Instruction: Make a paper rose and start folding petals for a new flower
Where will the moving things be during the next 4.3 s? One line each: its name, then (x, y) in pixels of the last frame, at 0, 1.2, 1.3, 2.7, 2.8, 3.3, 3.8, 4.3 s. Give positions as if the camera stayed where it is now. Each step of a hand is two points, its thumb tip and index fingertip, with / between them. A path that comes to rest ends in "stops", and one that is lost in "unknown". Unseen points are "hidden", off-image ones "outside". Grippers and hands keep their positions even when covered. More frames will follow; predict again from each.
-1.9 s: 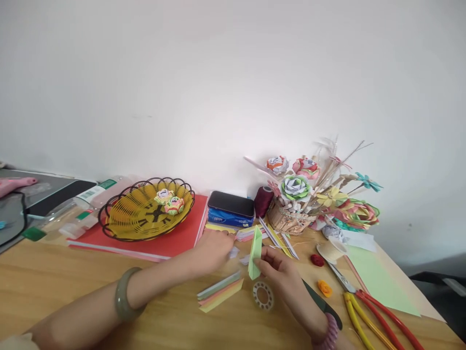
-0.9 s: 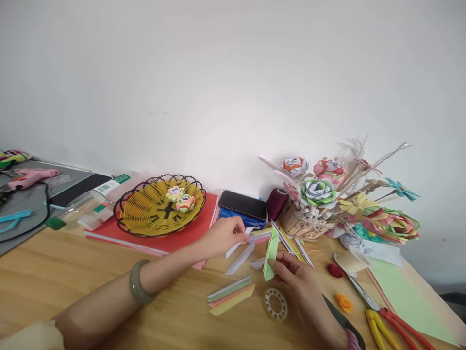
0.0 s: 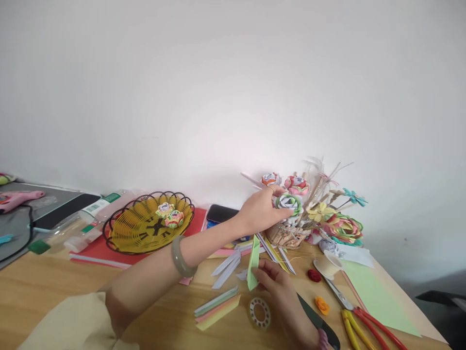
red and white paper rose: (296, 185) (308, 191) (308, 191) (301, 192) stops
white folded paper strip: (225, 263) (225, 263) (225, 263) (225, 263) (225, 263) (225, 263) (231, 255) (250, 250)
left hand: (290, 212)/(284, 194) (304, 186)/(321, 175) (303, 187)/(319, 175) unknown

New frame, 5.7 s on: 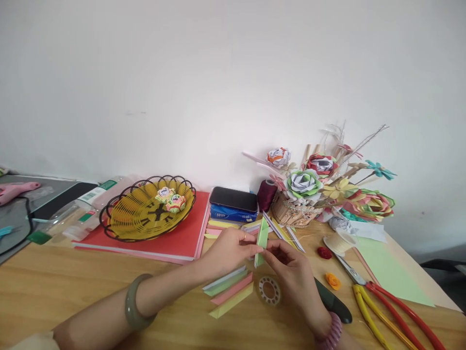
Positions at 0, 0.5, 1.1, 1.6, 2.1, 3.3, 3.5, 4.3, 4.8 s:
green folded paper strip bundle: (261, 243) (265, 240) (294, 221) (289, 225) (285, 225) (264, 241) (264, 241) (332, 215) (322, 228)
white folded paper strip: (258, 243) (261, 242) (237, 227) (227, 246) stops
pink folded paper strip: (220, 234) (220, 234) (220, 234) (220, 234) (230, 233) (258, 239) (259, 239) hidden hidden
left hand: (263, 250)/(265, 257) (266, 254)/(272, 249) (233, 235)/(234, 236) (219, 223)/(222, 229) (222, 229)/(225, 231) (266, 251)/(265, 247) (264, 250)/(265, 247) unknown
right hand: (262, 247)/(260, 250) (262, 246)/(262, 250) (289, 229)/(291, 231) (285, 231)/(287, 232) (281, 232)/(283, 233) (260, 248)/(260, 251) (261, 248)/(262, 251) (326, 222)/(328, 224) (321, 234)/(321, 236)

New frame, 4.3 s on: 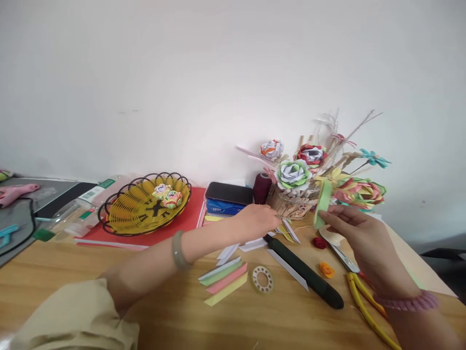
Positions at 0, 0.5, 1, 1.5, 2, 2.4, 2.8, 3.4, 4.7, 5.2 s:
green folded paper strip bundle: (323, 204) (314, 218) (315, 216) (295, 223) (288, 225) (266, 240) (265, 238) (257, 222) (228, 201) (233, 206)
pink folded paper strip: hidden hidden hidden (228, 230) (235, 221) (250, 229) (258, 234) (254, 217) hidden hidden
right hand: (317, 211)/(320, 214) (312, 223)/(314, 226) (312, 221)/(314, 225) (293, 229)/(297, 232) (286, 230)/(290, 235) (264, 245)/(265, 253) (261, 244)/(264, 247) (255, 229)/(257, 232) unknown

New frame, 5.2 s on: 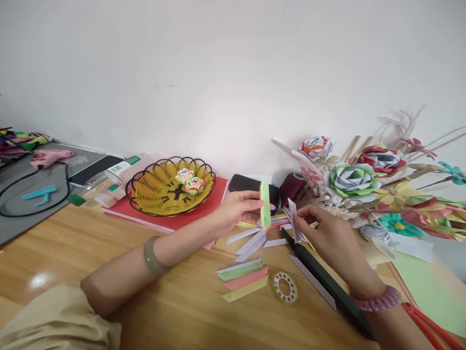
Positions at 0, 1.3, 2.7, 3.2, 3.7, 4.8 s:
green folded paper strip bundle: (265, 205) (273, 222) (251, 328) (250, 334) (253, 340) (253, 340)
white folded paper strip: (293, 220) (280, 231) (251, 328) (250, 335) (253, 342) (253, 342)
left hand: (268, 203)/(270, 199) (277, 219)/(269, 215) (238, 321)/(238, 330) (239, 315)/(235, 307) (233, 270)/(238, 267) (240, 283)/(243, 271)
right hand: (293, 216)/(294, 222) (278, 219)/(274, 214) (269, 329)/(258, 333) (265, 335)/(260, 340) (258, 284)/(252, 286) (260, 284)/(253, 280)

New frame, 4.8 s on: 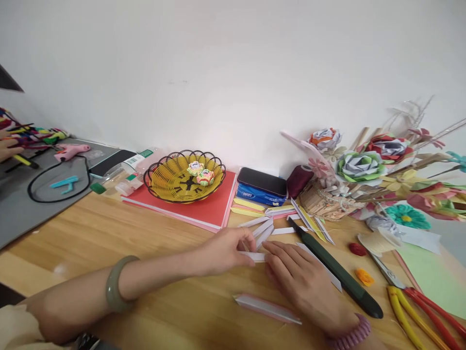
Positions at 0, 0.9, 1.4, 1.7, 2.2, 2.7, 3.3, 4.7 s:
green folded paper strip bundle: (267, 308) (267, 308) (264, 306) (263, 306) (263, 300) (264, 281) (277, 249) (282, 256)
stack of white, green, pink and yellow folded strips: (256, 257) (264, 286) (265, 293) (263, 291) (263, 295) (264, 279) (277, 248) (282, 256)
white folded paper strip: (267, 310) (267, 310) (264, 307) (263, 307) (263, 300) (264, 281) hidden hidden
left hand: (252, 264)/(255, 253) (252, 276)/(253, 282) (253, 287)/(251, 295) (255, 287)/(252, 295) (251, 295)/(254, 296) (255, 279)/(260, 278) (292, 245)/(288, 266) (291, 269)/(293, 272)
right hand: (272, 263)/(264, 261) (276, 289)/(272, 298) (285, 317)/(268, 315) (275, 312)/(266, 315) (273, 296)/(272, 298) (275, 289)/(273, 297) (275, 267)/(267, 272) unknown

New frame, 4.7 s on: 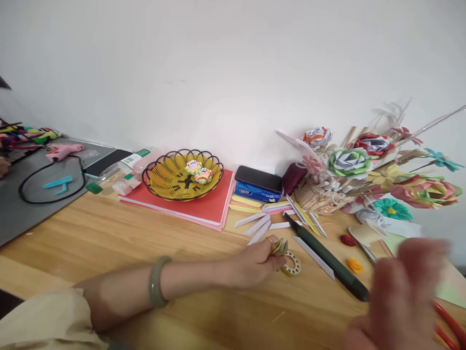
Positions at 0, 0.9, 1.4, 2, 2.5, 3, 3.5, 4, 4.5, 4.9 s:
green folded paper strip bundle: (280, 248) (266, 271) (262, 276) (259, 270) (257, 273) (254, 270) (250, 269) (253, 271) stops
stack of white, green, pink and yellow folded strips: (280, 248) (266, 269) (262, 275) (259, 269) (257, 272) (255, 268) (250, 268) (253, 270) (254, 275) (251, 273)
left hand: (288, 260)/(289, 263) (258, 272)/(260, 266) (255, 275)/(258, 272) (258, 271)/(255, 271) (254, 272)/(255, 271) (248, 268)/(253, 265) (245, 272)/(249, 256) (246, 271)/(252, 263) (248, 270)/(252, 274) (251, 273)/(250, 271)

